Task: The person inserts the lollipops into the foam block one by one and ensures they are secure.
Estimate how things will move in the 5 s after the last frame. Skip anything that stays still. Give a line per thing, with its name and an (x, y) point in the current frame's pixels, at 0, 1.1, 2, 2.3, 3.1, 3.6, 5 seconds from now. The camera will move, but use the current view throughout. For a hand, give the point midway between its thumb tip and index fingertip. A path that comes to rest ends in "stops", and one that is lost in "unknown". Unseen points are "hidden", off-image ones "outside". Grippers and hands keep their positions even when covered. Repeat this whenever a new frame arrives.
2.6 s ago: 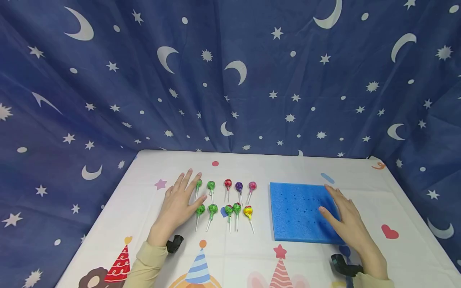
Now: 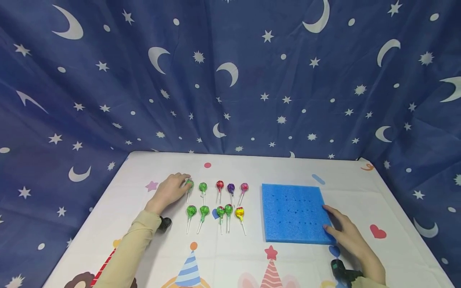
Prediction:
green lollipop: (189, 185) (189, 184) (188, 184) (191, 184) (199, 183) (209, 182) (249, 186)
left hand: (190, 180) (191, 182) (191, 182) (193, 182) (200, 182) (210, 181) (249, 187)

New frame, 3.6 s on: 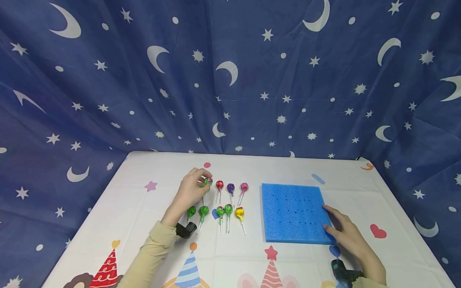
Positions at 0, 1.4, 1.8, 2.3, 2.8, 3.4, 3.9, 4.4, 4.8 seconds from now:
green lollipop: (208, 182) (249, 186) (260, 186) (272, 186) (275, 184) (275, 186) stops
left hand: (210, 181) (249, 186) (261, 186) (273, 185) (276, 183) (276, 185) stops

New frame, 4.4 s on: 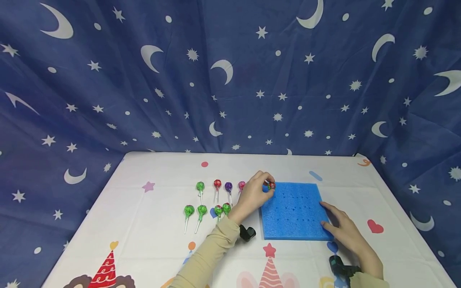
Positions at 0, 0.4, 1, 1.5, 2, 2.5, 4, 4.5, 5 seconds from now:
left hand: (273, 186) (273, 185) (266, 185) (251, 183) (236, 180) (221, 176) (202, 181) stops

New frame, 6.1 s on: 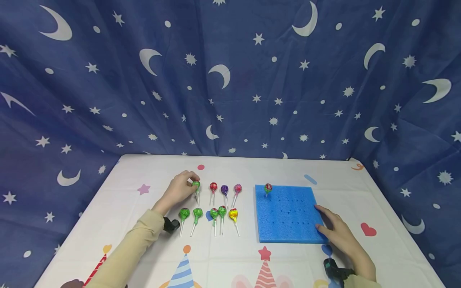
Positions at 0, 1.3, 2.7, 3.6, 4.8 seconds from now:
green lollipop: (196, 186) (201, 185) (246, 194) (269, 189) (282, 182)
left hand: (198, 183) (203, 182) (247, 193) (271, 189) (283, 181)

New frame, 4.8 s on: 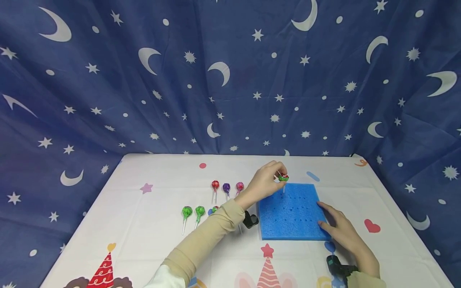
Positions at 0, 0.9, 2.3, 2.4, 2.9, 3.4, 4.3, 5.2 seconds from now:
left hand: (285, 179) (284, 182) (284, 186) (283, 186) (284, 186) (283, 182) (267, 180) (234, 174)

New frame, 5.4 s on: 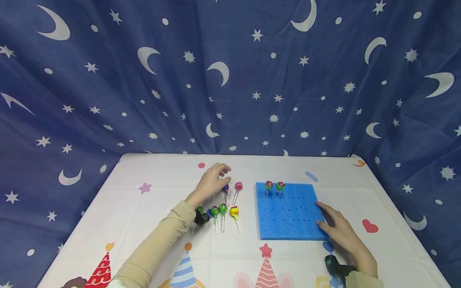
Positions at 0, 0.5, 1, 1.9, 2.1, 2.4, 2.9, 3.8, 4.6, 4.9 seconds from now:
red lollipop: (214, 187) (214, 187) (214, 187) (215, 186) (215, 186) (215, 186) (214, 184) (214, 182) (227, 185) (234, 187)
left hand: (230, 174) (222, 176) (218, 180) (215, 183) (215, 184) (216, 185) (214, 184) (216, 181) (229, 185) (236, 187)

